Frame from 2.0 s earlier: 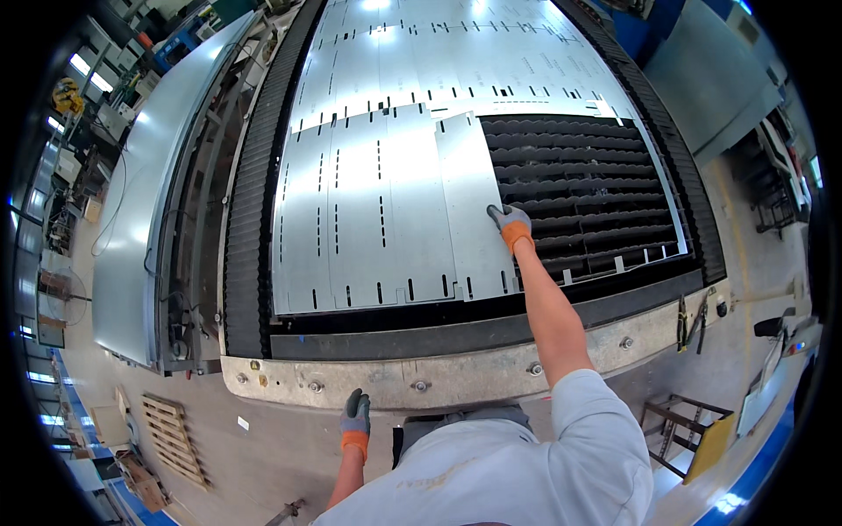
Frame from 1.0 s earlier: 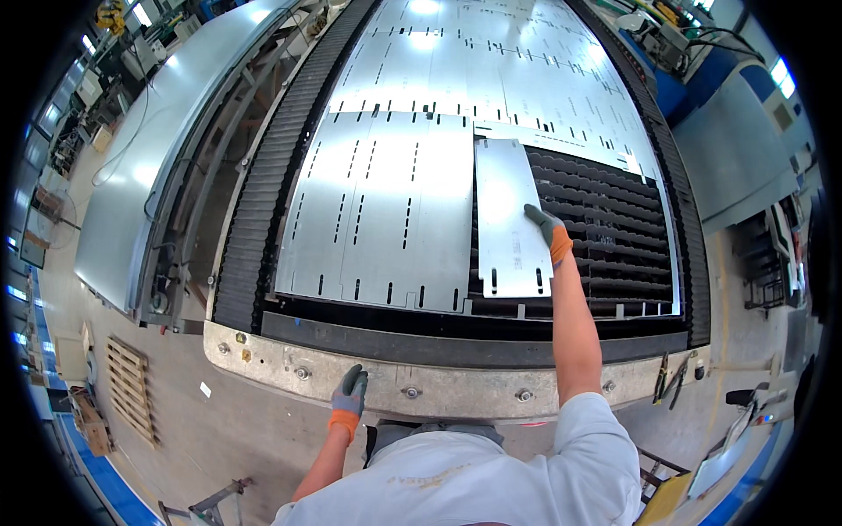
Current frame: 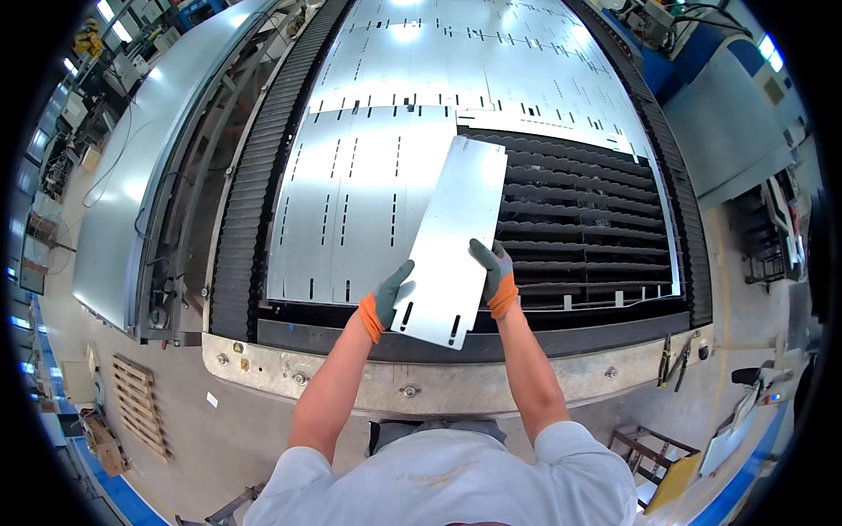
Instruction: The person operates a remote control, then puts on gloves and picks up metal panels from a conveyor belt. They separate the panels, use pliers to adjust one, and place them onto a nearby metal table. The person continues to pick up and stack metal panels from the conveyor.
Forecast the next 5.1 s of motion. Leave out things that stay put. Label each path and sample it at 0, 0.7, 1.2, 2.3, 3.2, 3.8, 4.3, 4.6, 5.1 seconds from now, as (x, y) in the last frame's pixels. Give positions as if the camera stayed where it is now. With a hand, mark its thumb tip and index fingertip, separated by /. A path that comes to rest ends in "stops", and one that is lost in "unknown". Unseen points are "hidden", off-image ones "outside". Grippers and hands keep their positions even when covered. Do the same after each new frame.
stack of narrow metal panels: (453, 239) (367, 270) (322, 305) (328, 327) (416, 353) stops
narrow plain metal panel: (420, 184) (427, 205) (429, 198) (431, 216) stops
left hand: (410, 264)/(429, 269) (367, 315)/(369, 314) (318, 364)/(318, 357) (314, 410)/(311, 399) (326, 407)/(329, 393) (323, 392)/(323, 379) (324, 392)/(325, 381) (322, 391)/(323, 378) (334, 394)/(333, 382)
right hand: (474, 245)/(471, 237) (443, 243)/(458, 245) (445, 223)/(449, 221) (431, 225)/(435, 217) (488, 245)/(477, 256) (475, 276)/(473, 280) (484, 308)/(473, 301) (482, 304)/(497, 290) (486, 306)/(499, 282)

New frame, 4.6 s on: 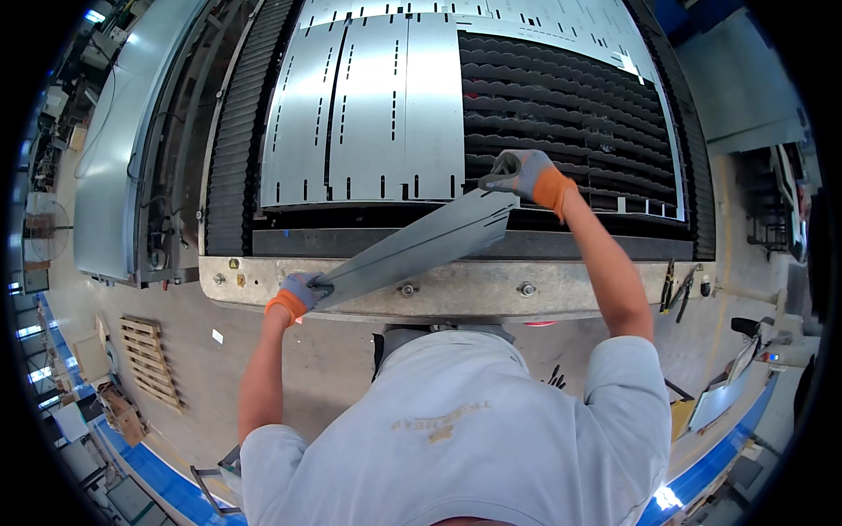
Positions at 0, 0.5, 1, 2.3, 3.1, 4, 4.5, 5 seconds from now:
stack of narrow metal panels: (418, 246) (412, 249) (406, 249) (415, 248) (408, 254) (331, 367) (337, 510) outside
left hand: (319, 292)/(321, 279) (331, 293)/(331, 281) (333, 292)/(331, 275) (332, 291)/(330, 275) (334, 296)/(335, 282) (339, 393)/(333, 380) (355, 501)/(359, 495) outside
right hand: (485, 186)/(501, 175) (489, 188)/(503, 168) (492, 187)/(494, 166) (477, 211)/(463, 200) (507, 154)/(510, 147) (393, 304)/(376, 299) (387, 404)/(390, 400) (355, 445)/(356, 435)

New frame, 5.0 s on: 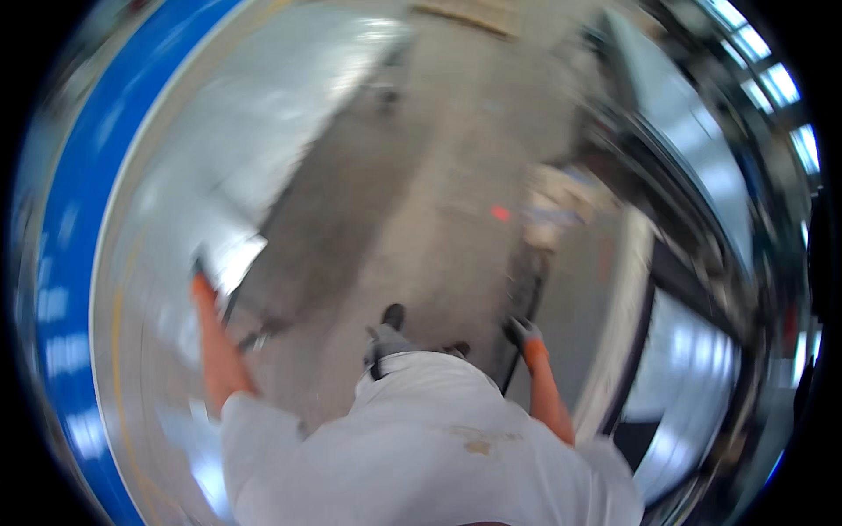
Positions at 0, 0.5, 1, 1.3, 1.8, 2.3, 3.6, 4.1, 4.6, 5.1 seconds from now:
narrow plain metal panel: (655, 414) (655, 414) (655, 414) (655, 414) (654, 391) (673, 391) (684, 398) (695, 375) (713, 372) (690, 270)
wide slotted metal panel: (661, 379) (661, 379) (661, 379) (661, 379) (665, 356) (667, 355) (700, 355) (696, 353) (717, 300) (681, 247)
left hand: (205, 256)/(213, 258) (359, 298)/(358, 304) (521, 280)/(517, 278) (631, 320)/(629, 317) (662, 343)/(660, 329) (667, 346)/(665, 335) (718, 342)/(711, 341) (711, 350)/(703, 351) (695, 293)/(692, 285) (642, 268)/(638, 262)
right hand: (514, 319)/(510, 317) (535, 377)/(532, 378) (635, 402)/(629, 405) (650, 403)/(643, 411) (645, 401)/(634, 409) (664, 401)/(658, 402) (686, 412)/(680, 406) (699, 381)/(694, 369) (697, 385)/(690, 385) (659, 298)/(663, 296)

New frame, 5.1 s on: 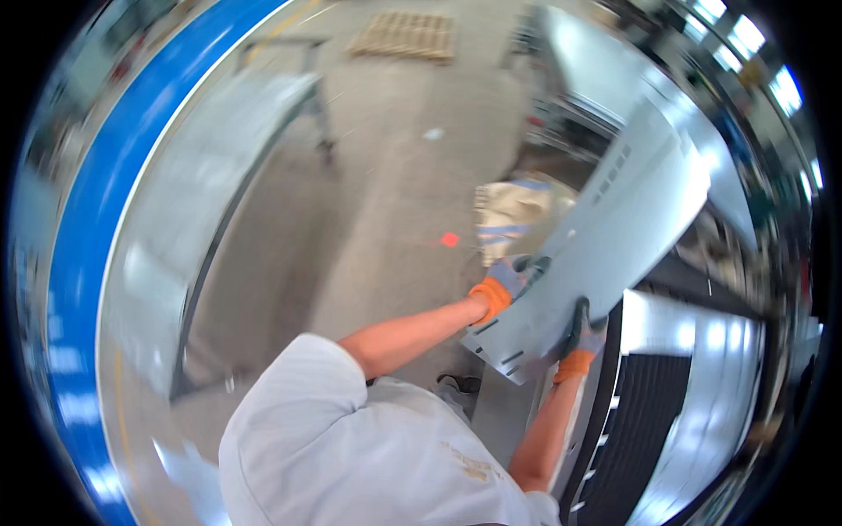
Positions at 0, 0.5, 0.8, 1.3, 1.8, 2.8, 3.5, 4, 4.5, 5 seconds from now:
narrow plain metal panel: (618, 256) (301, 244) (192, 252) (143, 306) hidden hidden hidden hidden hidden hidden
wide slotted metal panel: (605, 230) (270, 244) (155, 255) (142, 293) hidden hidden hidden hidden hidden hidden
wide slotted metal panel: (653, 317) (653, 317) (653, 317) (653, 317) (653, 317) (661, 263) (689, 267) (685, 279) (695, 288) (684, 289)
left hand: (536, 268)/(535, 261) (266, 278)/(269, 286) (164, 273)/(169, 290) (207, 327)/(190, 325) (332, 301)/(333, 304) (438, 245)/(431, 247) (501, 218)/(495, 218) (627, 247)/(618, 250) (664, 276)/(663, 281) (652, 281)/(653, 280)
right hand: (582, 303)/(593, 299) (296, 258)/(311, 251) (189, 245)/(196, 229) (425, 324)/(437, 323) (602, 327)/(598, 333) (651, 277)/(650, 281) (678, 284)/(673, 285) (683, 285)/(675, 291) (704, 295)/(700, 297) (697, 291)/(691, 295)

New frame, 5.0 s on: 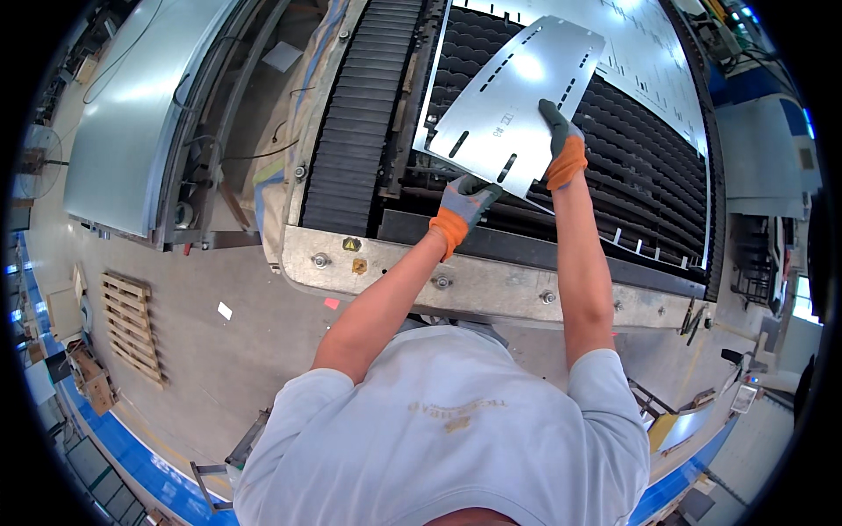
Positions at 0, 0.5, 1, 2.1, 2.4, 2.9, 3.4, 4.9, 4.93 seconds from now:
wide slotted metal panel: (520, 105) (522, 108) (580, 64) (529, 121) (545, 102) (629, 33) (559, 63) outside outside
left hand: (493, 194)/(491, 183) (432, 123)/(448, 134) (429, 112)/(468, 115) (428, 119)/(466, 113) (444, 142)/(461, 133) (457, 140)/(457, 135) (421, 142)/(448, 124) (424, 158)/(437, 155) (425, 159)/(438, 156)
right hand: (544, 104)/(539, 108) (556, 110)/(548, 108) (584, 112)/(590, 98) (581, 115)/(568, 111) (597, 106)/(589, 101) (634, 130)/(639, 105) (635, 59)/(603, 49) (535, 91)/(525, 72) (539, 86)/(528, 69)

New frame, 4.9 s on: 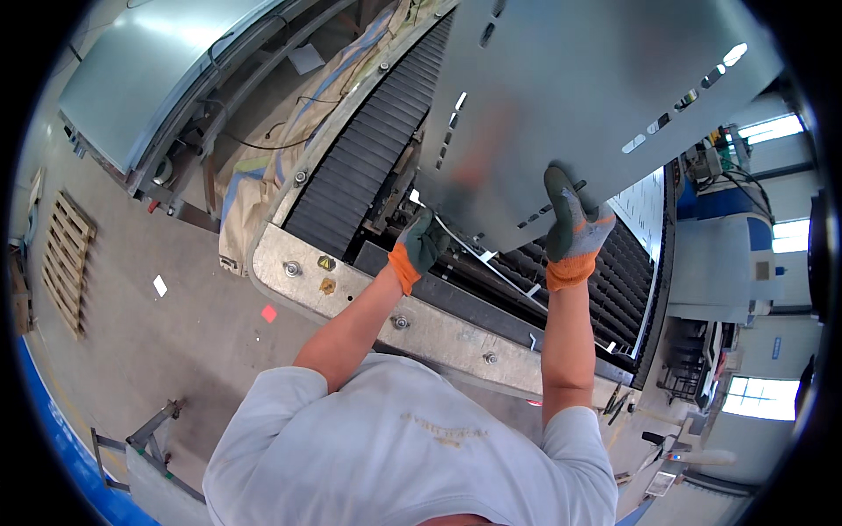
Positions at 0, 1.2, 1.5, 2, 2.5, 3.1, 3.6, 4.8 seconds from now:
wide slotted metal panel: (572, 92) (293, 475) outside outside outside hidden hidden hidden
left hand: (427, 208)/(438, 209) (326, 518)/(311, 496) outside outside (317, 511)/(324, 510) (221, 461)/(231, 462) (120, 294)/(127, 296) (319, 19)/(328, 20)
right hand: (563, 185)/(558, 169) (270, 393)/(262, 388) (247, 509)/(252, 503) (270, 464)/(280, 455) (309, 426)/(322, 420) (227, 313)/(240, 299) (264, 221)/(288, 212) (296, 206)/(309, 224)

